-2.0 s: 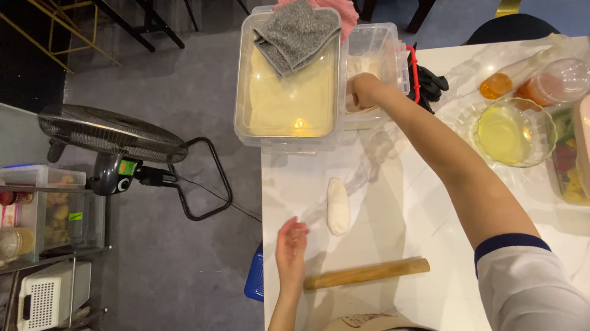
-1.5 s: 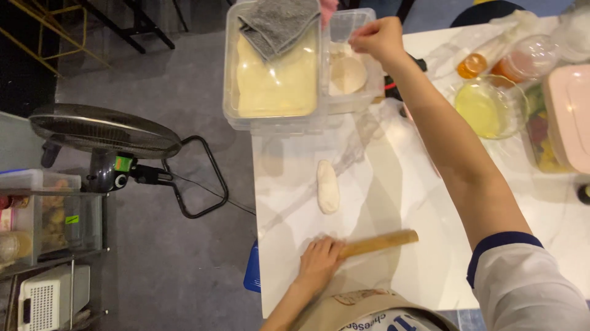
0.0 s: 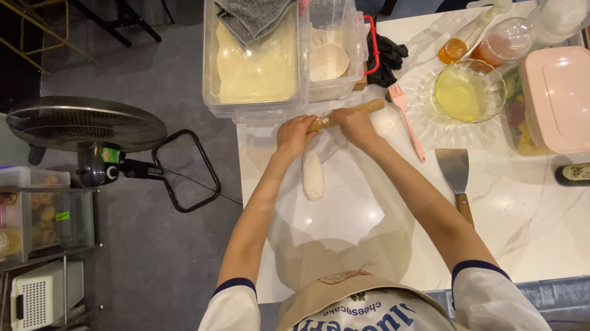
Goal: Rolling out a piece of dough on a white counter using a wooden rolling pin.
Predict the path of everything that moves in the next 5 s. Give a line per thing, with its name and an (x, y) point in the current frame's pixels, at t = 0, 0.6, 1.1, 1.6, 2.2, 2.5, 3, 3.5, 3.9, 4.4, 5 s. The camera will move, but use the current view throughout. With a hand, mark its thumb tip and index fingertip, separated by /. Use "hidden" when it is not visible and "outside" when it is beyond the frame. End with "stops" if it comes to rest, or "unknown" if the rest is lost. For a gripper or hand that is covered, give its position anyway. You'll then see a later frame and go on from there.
wooden rolling pin: (334, 119) (339, 122) (341, 120) (342, 117) (341, 119) (341, 118) (310, 155) (303, 160) (304, 149) (298, 157) (292, 161)
left hand: (317, 134)/(316, 121) (318, 136)/(317, 122) (316, 127)/(318, 118) (320, 135)/(311, 116) (321, 138)/(313, 126) (312, 128)/(307, 125) (287, 169)/(282, 156) (290, 172)/(281, 156) (288, 154)/(276, 152) (289, 163)/(282, 153) (292, 170)/(278, 159)
right hand: (341, 121)/(332, 115) (327, 125)/(328, 120) (322, 133)/(328, 126) (322, 125)/(323, 119) (333, 127)/(334, 119) (325, 123)/(326, 120) (335, 162)/(345, 149) (327, 162)/(329, 147) (326, 153)/(331, 139) (324, 154)/(330, 143) (337, 160)/(336, 154)

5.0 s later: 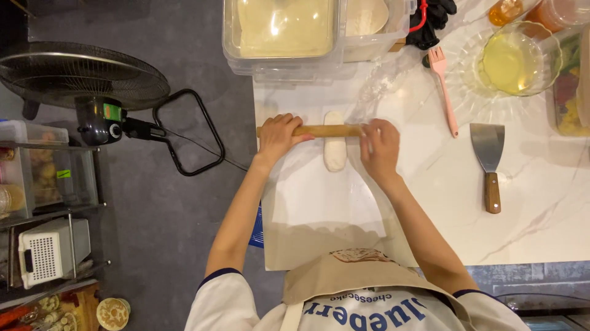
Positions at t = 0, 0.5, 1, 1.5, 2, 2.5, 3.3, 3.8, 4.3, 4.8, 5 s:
wooden rolling pin: (317, 131) (319, 122) (306, 116) (301, 119) (337, 123) (329, 102) (347, 100) (325, 92) stops
left hand: (314, 140)/(299, 127) (318, 131)/(305, 115) (307, 123)/(295, 121) (311, 126)/(305, 107) (341, 132)/(338, 115) (324, 117)/(309, 114) (322, 113)/(319, 105) (313, 105)/(305, 89) (336, 179)/(338, 159) (338, 173)/(340, 161) (335, 172)/(342, 157)
right hand: (365, 133)/(366, 126) (350, 115)/(353, 97) (358, 169)/(362, 156) (343, 171)/(345, 152) (345, 114)/(342, 106) (374, 104)/(385, 79) (330, 108)/(333, 101) (371, 114)/(373, 95) (358, 173)/(361, 167) (352, 164)/(343, 164) (353, 165)/(345, 160)

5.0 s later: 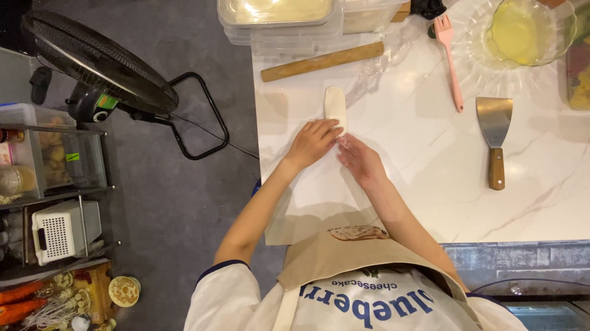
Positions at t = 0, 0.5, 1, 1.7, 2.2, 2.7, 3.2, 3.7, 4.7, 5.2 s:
wooden rolling pin: (323, 61) (323, 61) (323, 62) (332, 108) (333, 90) (330, 101) (327, 90) (332, 80) (333, 81) (340, 86)
piece of white dough: (336, 112) (334, 123) (337, 124) (338, 129) (337, 130) (337, 128) stops
left hand: (335, 146)/(342, 131) (330, 164)/(338, 154) (307, 75)/(308, 57) (333, 125)/(334, 104) (330, 106)/(319, 89) (341, 97)/(335, 72) (332, 55)/(327, 51) (317, 96)/(315, 79) (345, 71)/(341, 53) (323, 99)/(325, 79)
right hand: (353, 140)/(346, 136) (338, 143)/(333, 145) (337, 151)/(335, 150) (335, 156)/(334, 154) (336, 156)/(334, 155) (335, 161)/(333, 160) (333, 164)/(330, 163) (334, 162)/(332, 162) (340, 162)/(337, 161) (342, 161)/(339, 162)

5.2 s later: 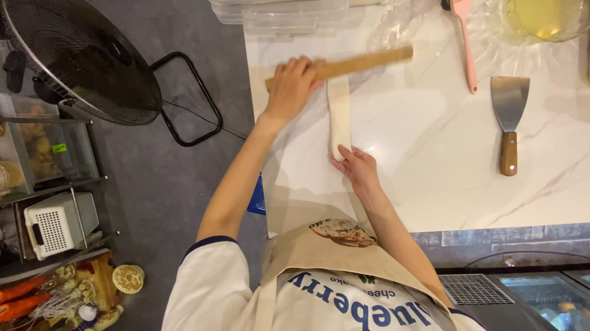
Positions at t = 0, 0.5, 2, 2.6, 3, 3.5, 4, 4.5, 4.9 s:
wooden rolling pin: (339, 68) (342, 90) (342, 91) (338, 115) (341, 117) (340, 130) (339, 139) (344, 110) (344, 115)
piece of white dough: (340, 112) (343, 115) (344, 113) (341, 120) (341, 120) (341, 119) (342, 112) (342, 108) (343, 126)
left hand: (321, 83)/(322, 61) (351, 98)/(352, 66) (337, 88)/(343, 69) (349, 115)/(355, 86) (351, 122)/(353, 92) (348, 112)/(352, 83) (331, 147)/(336, 126) (329, 126)/(337, 107) (357, 81)/(362, 55)

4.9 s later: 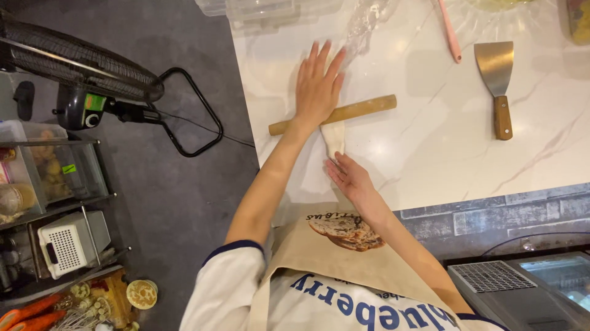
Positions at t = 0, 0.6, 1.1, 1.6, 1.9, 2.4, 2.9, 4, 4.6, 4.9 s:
wooden rolling pin: (333, 115) (335, 148) (333, 166) (334, 199) stops
piece of white dough: (332, 124) (329, 106) (329, 106) (329, 106) (326, 114) (325, 114) (326, 114) stops
left hand: (342, 81)/(343, 55) (353, 146)/(351, 118) (322, 178)/(330, 163) (321, 212)/(333, 201) (326, 210)/(333, 197) (326, 83)/(322, 63) (326, 73)/(324, 51) (314, 83)/(315, 60) (317, 83)/(317, 56) (321, 81)/(318, 53)
right hand: (341, 156)/(338, 155) (350, 175)/(341, 171) (368, 177)/(369, 156) (330, 76)/(324, 59) (326, 75)/(324, 67) (325, 71)/(316, 48) (326, 73)/(327, 73) (326, 87)/(320, 65) (332, 77)/(324, 55) (328, 77)/(322, 53)

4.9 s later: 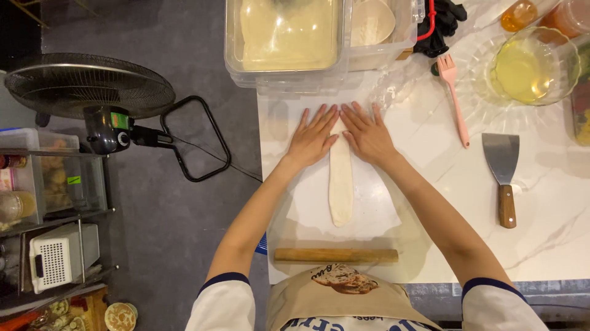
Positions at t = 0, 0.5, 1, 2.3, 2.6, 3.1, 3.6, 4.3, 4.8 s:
wooden rolling pin: (336, 255) (336, 255) (336, 255) (336, 255) (336, 255) (336, 259) (259, 267) (343, 165) (339, 128)
left hand: (337, 136)/(337, 111) (341, 135)/(338, 109) (340, 130)/(339, 109) (341, 230)/(348, 212) (344, 213)/(346, 208) (325, 273)/(334, 253) (248, 285)/(254, 263) (330, 177)/(338, 163) (336, 109)/(332, 85)
right hand: (344, 133)/(341, 111) (342, 131)/(342, 109) (345, 131)/(341, 112) (362, 206)/(361, 196) (366, 210)/(360, 204) (348, 207)/(342, 203) (346, 206)/(342, 205) (343, 214)/(339, 213) (343, 216)/(337, 215)

